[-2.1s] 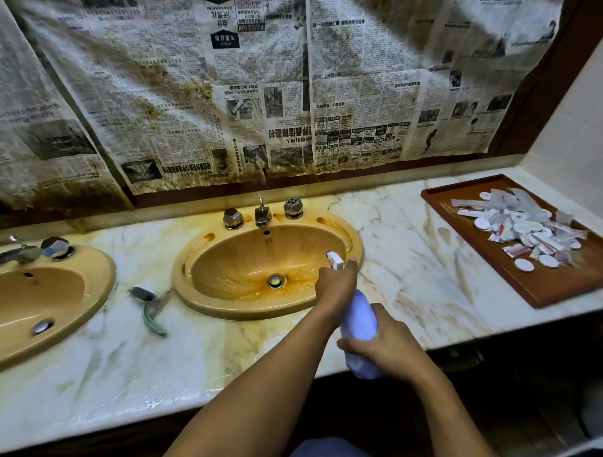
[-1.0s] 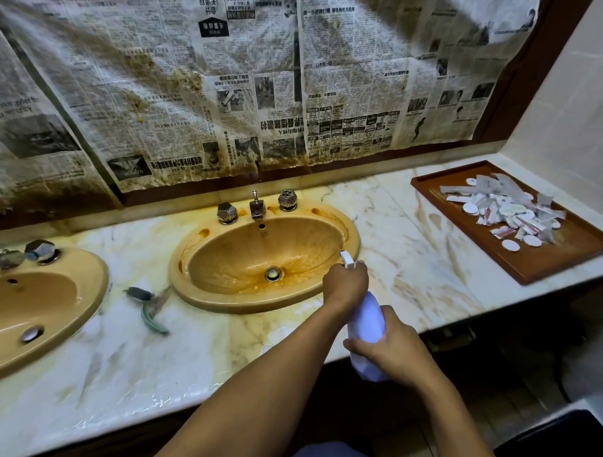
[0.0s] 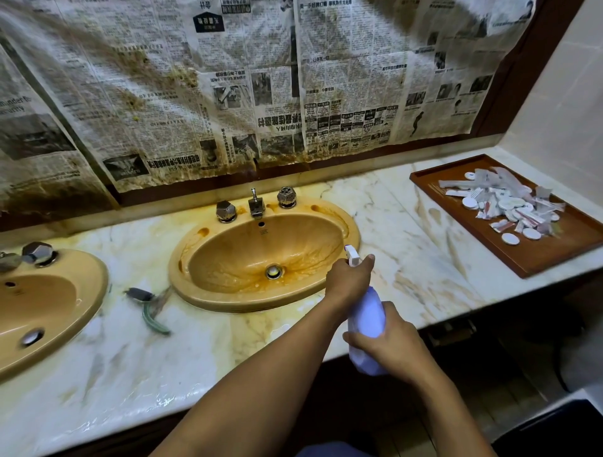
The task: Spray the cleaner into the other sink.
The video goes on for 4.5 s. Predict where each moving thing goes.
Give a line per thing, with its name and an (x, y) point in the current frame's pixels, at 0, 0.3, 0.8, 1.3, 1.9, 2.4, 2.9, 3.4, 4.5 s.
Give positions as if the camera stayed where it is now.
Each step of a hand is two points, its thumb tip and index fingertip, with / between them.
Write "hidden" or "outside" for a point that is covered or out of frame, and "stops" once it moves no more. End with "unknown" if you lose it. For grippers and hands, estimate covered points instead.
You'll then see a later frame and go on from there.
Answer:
lavender spray bottle: (366, 314) (363, 313) (355, 312) (366, 320) (364, 315) (363, 314) (341, 314) (301, 308) (303, 300)
left hand: (369, 255)/(365, 274) (362, 253)/(357, 269) (352, 253)/(346, 267) (365, 267)/(361, 281) (366, 259)/(360, 275) (367, 256)/(358, 273) (333, 261)/(328, 273) (285, 256)/(284, 272) (274, 253)/(273, 266)
right hand: (345, 334)/(373, 318) (342, 333)/(369, 317) (335, 333)/(360, 314) (344, 340)/(371, 324) (342, 332)/(370, 318) (341, 331)/(370, 316) (322, 337)/(343, 318) (292, 334)/(302, 305) (299, 325)/(306, 300)

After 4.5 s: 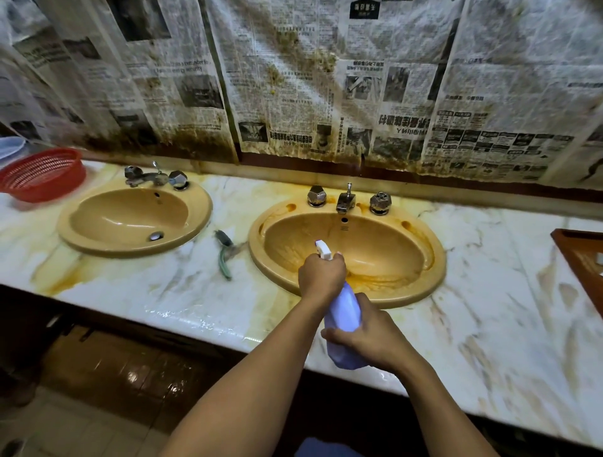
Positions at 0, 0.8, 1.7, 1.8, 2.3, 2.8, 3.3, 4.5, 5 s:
lavender spray bottle: (342, 309) (347, 310) (328, 326) (328, 327) (320, 330) (319, 326) (324, 336) (353, 338) (366, 330)
left hand: (336, 252)/(330, 264) (346, 251)/(334, 262) (317, 268)/(314, 280) (317, 265)/(309, 277) (309, 268)/(302, 280) (310, 263)/(303, 276) (316, 274)/(306, 287) (349, 274)/(334, 287) (363, 267)/(350, 277)
right hand: (324, 330)/(345, 311) (331, 335)/(350, 314) (310, 353)/(324, 312) (311, 354)/(324, 317) (303, 360)/(317, 324) (301, 355)/(316, 312) (307, 361)/(326, 335) (337, 361)/(353, 338) (349, 355)/(364, 320)

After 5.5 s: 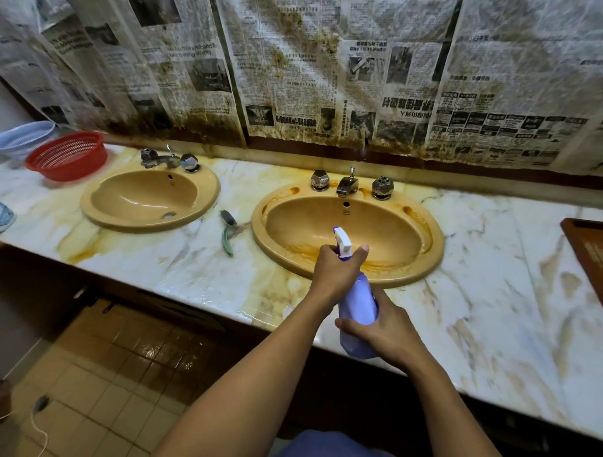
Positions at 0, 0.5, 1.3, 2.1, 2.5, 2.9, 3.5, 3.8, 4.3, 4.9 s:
lavender spray bottle: (357, 299) (370, 289) (374, 249) (416, 266) (423, 275) (415, 276) (391, 271) (380, 272) (393, 278) (412, 277)
left hand: (365, 243)/(350, 255) (386, 257)/(353, 241) (390, 242)/(364, 208) (299, 257)/(297, 247) (265, 255)/(255, 251) (269, 259)/(257, 248) (269, 257)/(254, 243) stops
right hand: (337, 318)/(359, 291) (398, 273)/(393, 249) (367, 219)/(376, 197) (382, 227)/(382, 230) (376, 249)/(384, 256) (367, 252)/(376, 262) (339, 242)/(346, 251) (340, 241)/(338, 248) (341, 247)/(346, 262) (365, 246)/(373, 255)

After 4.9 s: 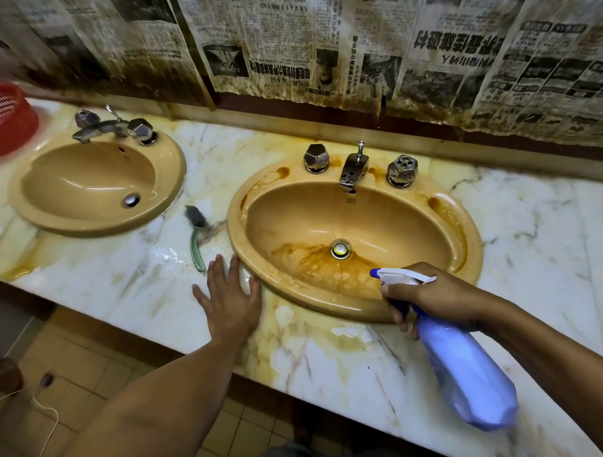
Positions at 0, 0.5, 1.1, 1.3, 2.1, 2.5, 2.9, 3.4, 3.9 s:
lavender spray bottle: (453, 355) (451, 360) (527, 382) (519, 382) (474, 368) (482, 373) (512, 378) (552, 377) (540, 373)
right hand: (382, 291)/(394, 307) (374, 291)/(386, 312) (440, 315)/(440, 329) (440, 314)/(435, 312) (400, 294)/(388, 311) (401, 299)/(402, 319) (423, 302)/(434, 325) (453, 300)/(468, 324) (445, 295)/(460, 316)

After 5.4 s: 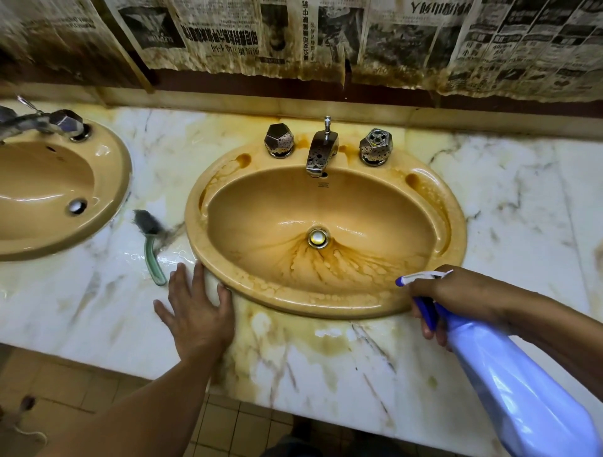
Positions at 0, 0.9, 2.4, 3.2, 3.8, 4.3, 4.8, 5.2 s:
lavender spray bottle: (504, 375) (536, 320) (542, 290) (555, 293) (549, 314) (528, 333) (462, 367) (392, 376)
right hand: (407, 292)/(426, 316) (429, 273)/(449, 291) (427, 268)/(451, 287) (432, 259)/(469, 279) (440, 252)/(468, 279) (438, 245)/(458, 273) (372, 286)/(390, 320) (323, 287)/(333, 321)

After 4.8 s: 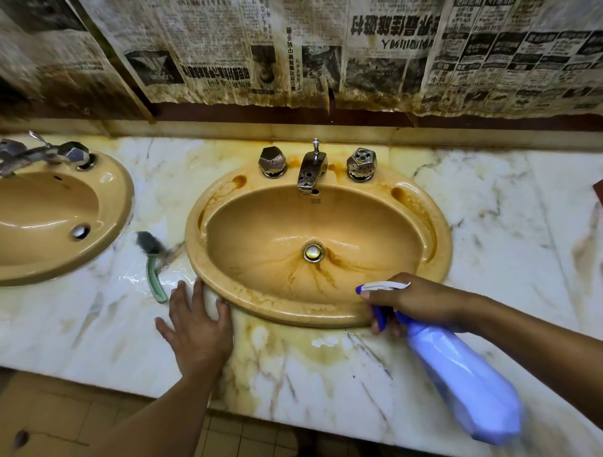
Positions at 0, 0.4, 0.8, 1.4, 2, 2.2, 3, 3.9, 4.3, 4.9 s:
lavender spray bottle: (450, 366) (385, 378) (329, 366) (289, 368) (220, 355) (200, 341) (214, 335) (289, 360) (303, 356) (289, 360)
left hand: (218, 301)/(196, 282) (217, 299)/(195, 282) (218, 299)/(195, 280) (219, 301)/(198, 283) (154, 308)/(129, 283) (156, 309)/(134, 282) (163, 300)/(146, 275) (194, 315)/(164, 296) (216, 323)/(170, 299) (216, 325)/(167, 300)
right hand: (362, 292)/(382, 324) (316, 295)/(327, 328) (278, 290)/(284, 320) (260, 290)/(255, 315) (227, 265)/(215, 269) (207, 245)/(207, 264) (222, 233)/(211, 259) (273, 257)/(271, 282) (278, 259)/(278, 280) (263, 260)/(265, 288)

